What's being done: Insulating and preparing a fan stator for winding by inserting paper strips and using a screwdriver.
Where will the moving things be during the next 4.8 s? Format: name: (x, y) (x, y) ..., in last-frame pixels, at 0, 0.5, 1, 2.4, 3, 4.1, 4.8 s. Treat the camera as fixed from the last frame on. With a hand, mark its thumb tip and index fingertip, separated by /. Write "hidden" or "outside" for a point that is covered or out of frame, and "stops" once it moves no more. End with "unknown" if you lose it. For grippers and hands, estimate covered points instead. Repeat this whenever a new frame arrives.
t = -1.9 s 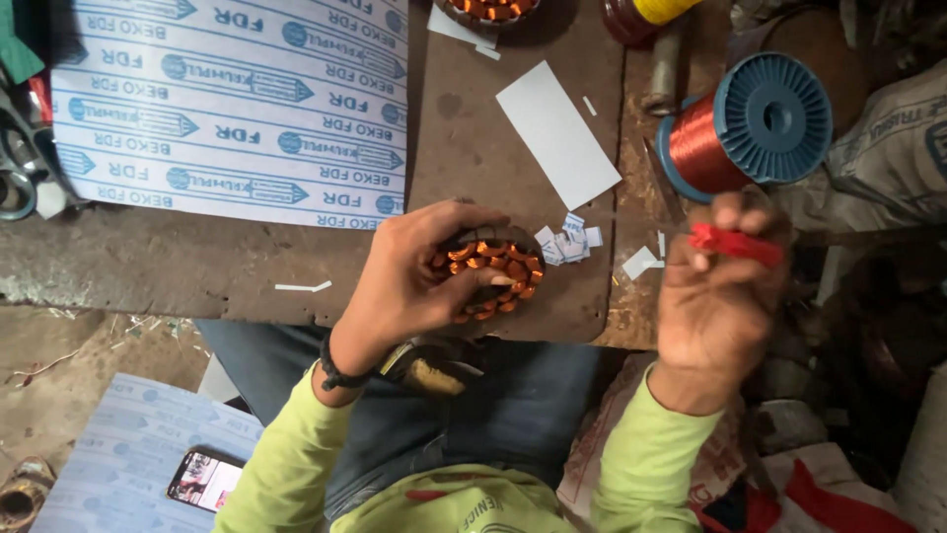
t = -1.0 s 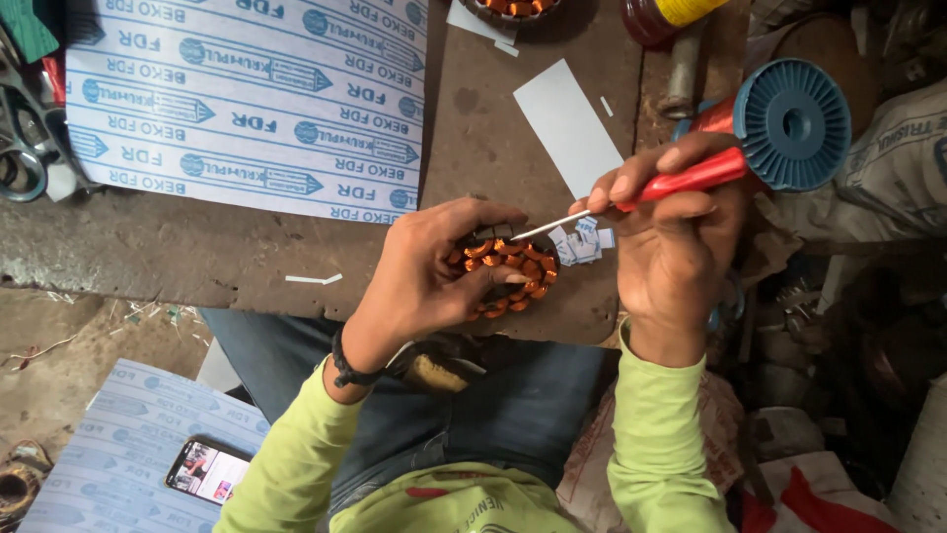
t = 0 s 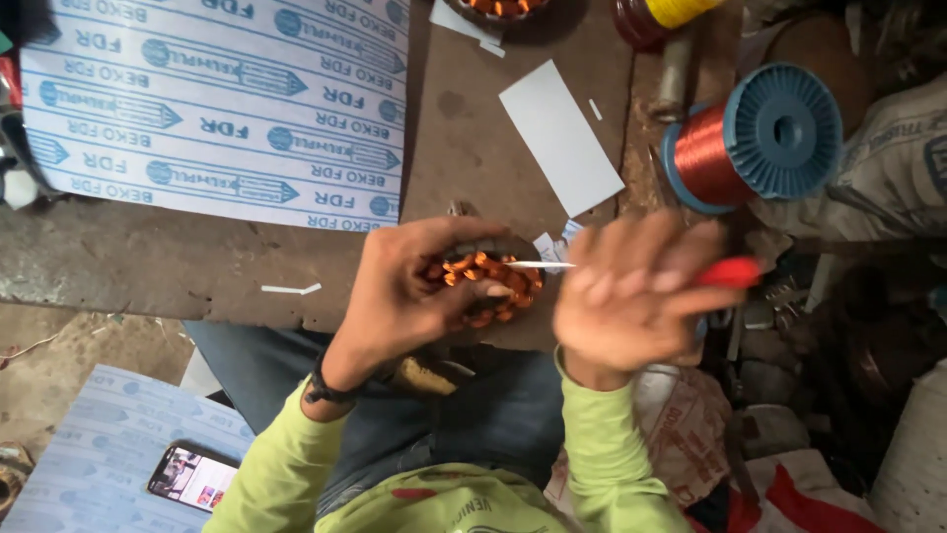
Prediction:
red-handled screwdriver: (644, 271) (659, 217) (632, 208) (638, 190) stops
small white insulation paper strip: hidden hidden hidden (576, 250) (582, 263) (545, 269) (546, 273)
left hand: (490, 289)/(501, 231) (503, 276)/(492, 223) (508, 275)/(496, 221) (502, 282)/(493, 227) (499, 238)/(509, 226) (522, 274)/(527, 264) (536, 277)/(536, 262)
right hand: (735, 297)/(668, 282) (778, 220)/(720, 217) (742, 208)/(660, 218) (579, 264)/(573, 236) (584, 263)/(587, 251) (542, 268)/(554, 261) (546, 260)/(563, 260)

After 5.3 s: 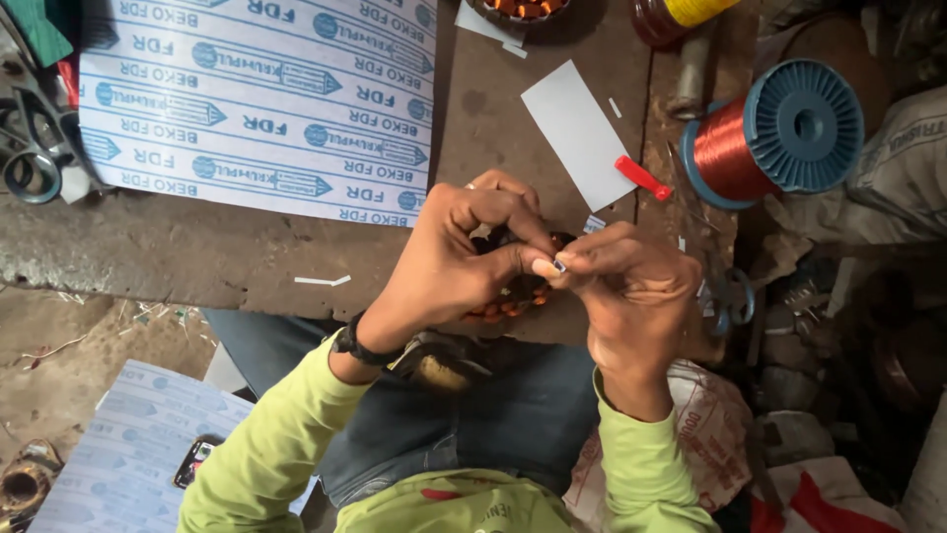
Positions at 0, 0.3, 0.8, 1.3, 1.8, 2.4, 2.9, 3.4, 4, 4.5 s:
copper-wound fan stator: (507, 275) (504, 277) (506, 278) (514, 281) (528, 267) (522, 266) (518, 266) (515, 269) (509, 274) (497, 309)
small white insulation paper strip: (558, 266) (554, 266) (580, 269) (579, 249) (569, 245) (559, 244) (549, 240) (536, 240) (535, 248) (527, 315)
left hand: (549, 267)/(546, 253) (549, 265)/(546, 251) (544, 263)/(536, 255) (532, 228)/(532, 208) (528, 268)/(532, 227) (530, 274)/(541, 214) (527, 274)/(540, 212) (525, 277)/(539, 216) (516, 275)/(528, 220) (511, 321)/(515, 277)
right hand: (554, 260)/(571, 265) (553, 261)/(569, 267) (547, 258)/(573, 231) (580, 246)/(586, 235) (578, 236)/(583, 232) (571, 232)/(576, 230) (578, 236)/(566, 230) (576, 245)/(553, 229) (547, 239)/(549, 235) (519, 315)/(536, 272)

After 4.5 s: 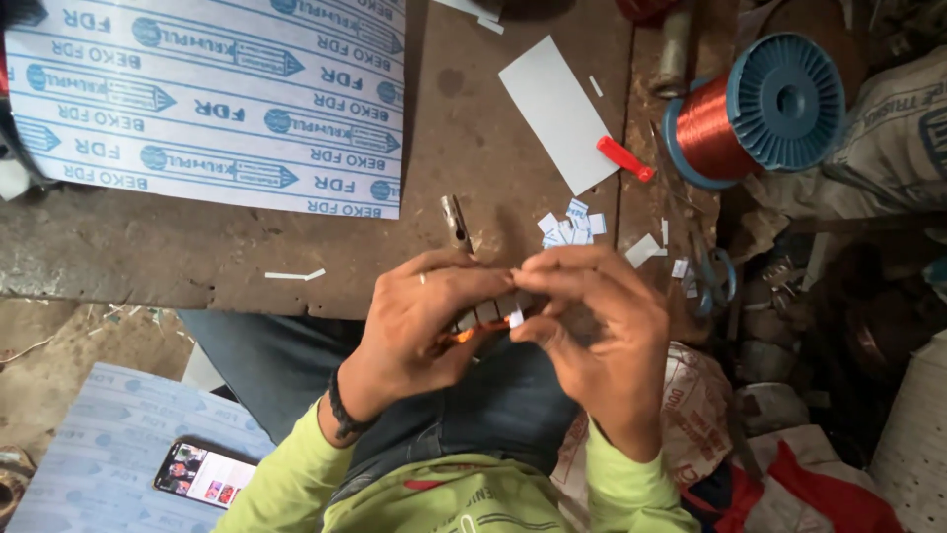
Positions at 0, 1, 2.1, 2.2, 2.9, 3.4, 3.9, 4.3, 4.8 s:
copper-wound fan stator: (482, 311) (496, 312) (482, 271) (479, 269) stops
red-handled screwdriver: (639, 169) (639, 169) (639, 169) (639, 169) (652, 183) (582, 320) (561, 322) (570, 309) (663, 298)
small white insulation paper strip: (515, 317) (513, 326) (505, 244) (503, 242) (494, 236) (494, 229) (493, 229) (491, 235) (482, 231)
left hand: (498, 320)/(501, 277) (477, 331)/(499, 297) (496, 272)/(491, 218) (493, 272)/(488, 216) (490, 266)/(480, 214) (489, 260)/(481, 207) (489, 259)/(481, 205) (486, 263)/(479, 206) (484, 262)/(472, 207)
right hand: (506, 318)/(523, 271) (510, 341)/(526, 302) (524, 247)/(512, 237) (526, 243)/(515, 231) (646, 190)/(642, 165) (589, 324)/(625, 335) (559, 364)/(561, 326) (577, 324)/(572, 303) (700, 315)/(715, 295)

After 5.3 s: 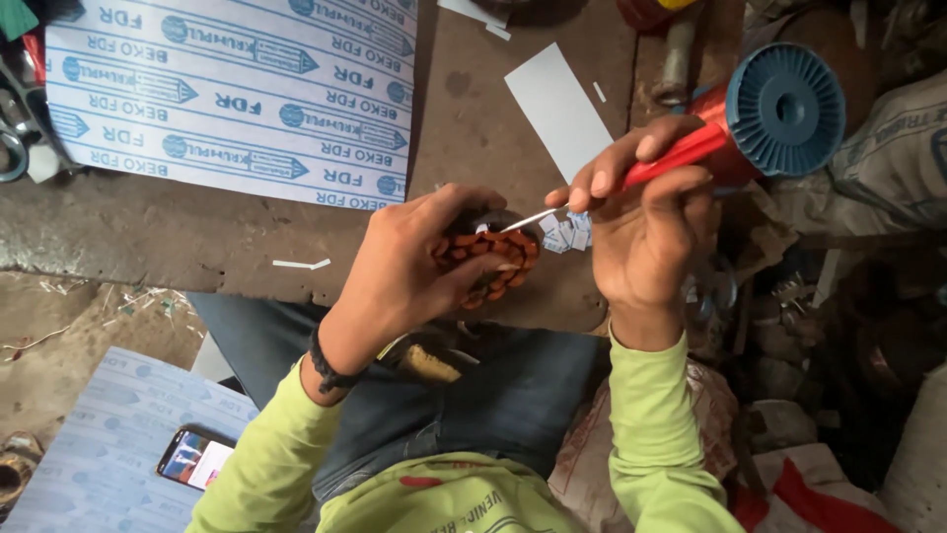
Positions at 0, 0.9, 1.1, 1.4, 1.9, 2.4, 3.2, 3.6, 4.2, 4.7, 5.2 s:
red-handled screwdriver: (621, 181) (626, 205) (618, 239) (664, 206) (657, 197) (669, 191) (652, 168) (644, 189) (684, 194) (639, 179) (642, 167)
small white insulation paper strip: (482, 228) (484, 239) (490, 248) (476, 238) (477, 239) (479, 237) (494, 234) (493, 236) (470, 241) (473, 229) (482, 224)
left hand: (501, 264)/(493, 201) (497, 270)/(502, 206) (500, 284)/(505, 218) (498, 269)/(497, 208) (505, 269)/(505, 207) (513, 259)/(505, 201) (519, 257)/(512, 202) (522, 258)/(514, 205) (504, 258)/(491, 205) (505, 259)/(503, 203) (480, 235)/(499, 195)
right hand: (689, 173)/(646, 160) (665, 211)/(630, 216) (704, 266)/(647, 250) (757, 218)/(698, 217) (756, 190)/(708, 192) (776, 181)/(724, 185) (756, 155)/(687, 167) (731, 235)/(651, 216) (669, 215)/(647, 214) (609, 211)/(596, 183) (577, 245)/(584, 222)

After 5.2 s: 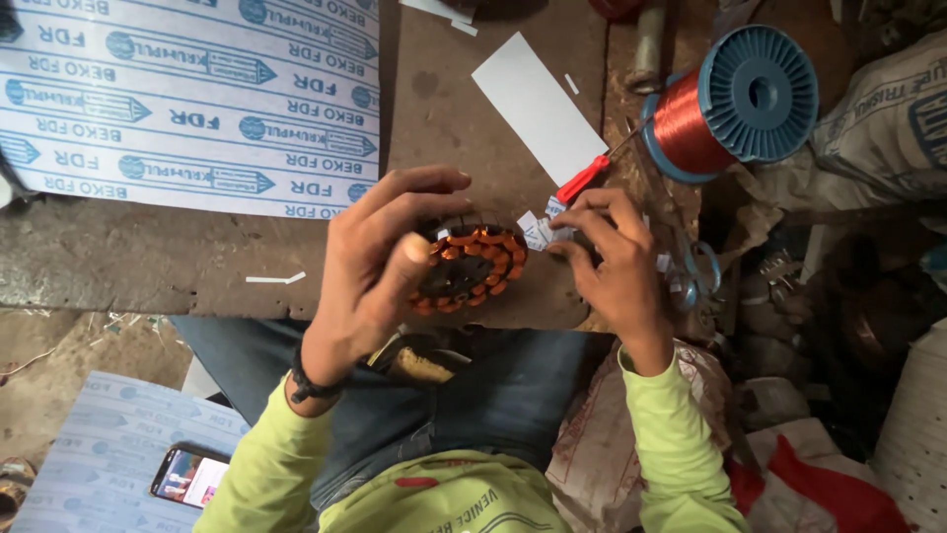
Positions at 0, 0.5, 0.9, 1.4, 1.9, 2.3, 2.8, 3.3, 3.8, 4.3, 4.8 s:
small white insulation paper strip: (444, 234) (456, 231) hidden hidden hidden hidden hidden hidden hidden (471, 239) (471, 238)
small white insulation paper strip: (556, 231) (541, 236) (523, 229) (532, 237) (535, 239) (521, 250) (512, 257) (501, 243) (529, 226) (526, 234) (508, 233)
left hand: (439, 246)/(462, 202) (507, 240)/(501, 219) (507, 232)/(494, 229) (510, 242)/(509, 232) (519, 246)/(516, 234) (505, 247)/(510, 233) (502, 250)/(506, 239) (495, 247)/(487, 237) (488, 185)/(495, 174) (474, 164)/(499, 180) (482, 171)/(498, 186)
right hand: (553, 243)/(558, 220) (557, 238)/(558, 223) (534, 231)/(529, 214) (535, 234)/(538, 225) (533, 234)/(546, 227) (521, 243)/(537, 247) (503, 243)/(529, 248) (495, 256)/(507, 218) (532, 213)/(535, 206) (531, 223)/(539, 217) (528, 222)/(524, 217)

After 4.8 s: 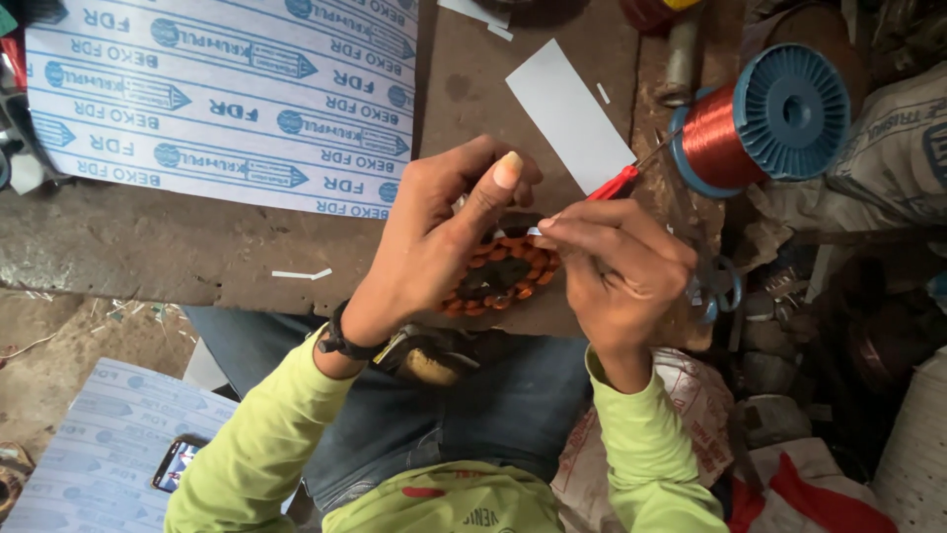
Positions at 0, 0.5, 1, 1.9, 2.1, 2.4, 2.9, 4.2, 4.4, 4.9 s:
copper-wound fan stator: (499, 268) (491, 267) (490, 270) (486, 299) (490, 301) (492, 301) (491, 310) (480, 257) stops
red-handled screwdriver: (630, 172) (630, 172) (630, 172) (630, 172) (630, 172) (630, 172) (630, 172) (630, 172) (634, 167) (674, 179)
small white insulation paper strip: (500, 232) hidden hidden (463, 317) (461, 325) (470, 327) (468, 332) (462, 232) (439, 232) hidden
small white insulation paper strip: (534, 231) (528, 236) (516, 238) (501, 318) (516, 325) (506, 332) hidden (498, 229) (476, 225) (471, 224)
left hand: (518, 166)/(529, 184) (510, 165)/(519, 194) (509, 186)/(477, 227) (512, 320)/(507, 286) (509, 327)/(503, 293) (519, 359)/(513, 293) (515, 337)/(510, 304) (485, 257)/(485, 203) (476, 254)/(467, 200) (491, 257)/(482, 180)
right hand: (555, 221)/(552, 216) (545, 232)/(539, 213) (521, 235)/(530, 223) (514, 317)/(522, 286) (516, 322)/(527, 290) (522, 322)/(536, 294) (520, 329)/(538, 305) (575, 242)/(544, 202) (645, 199)/(614, 157) (670, 186)/(669, 166)

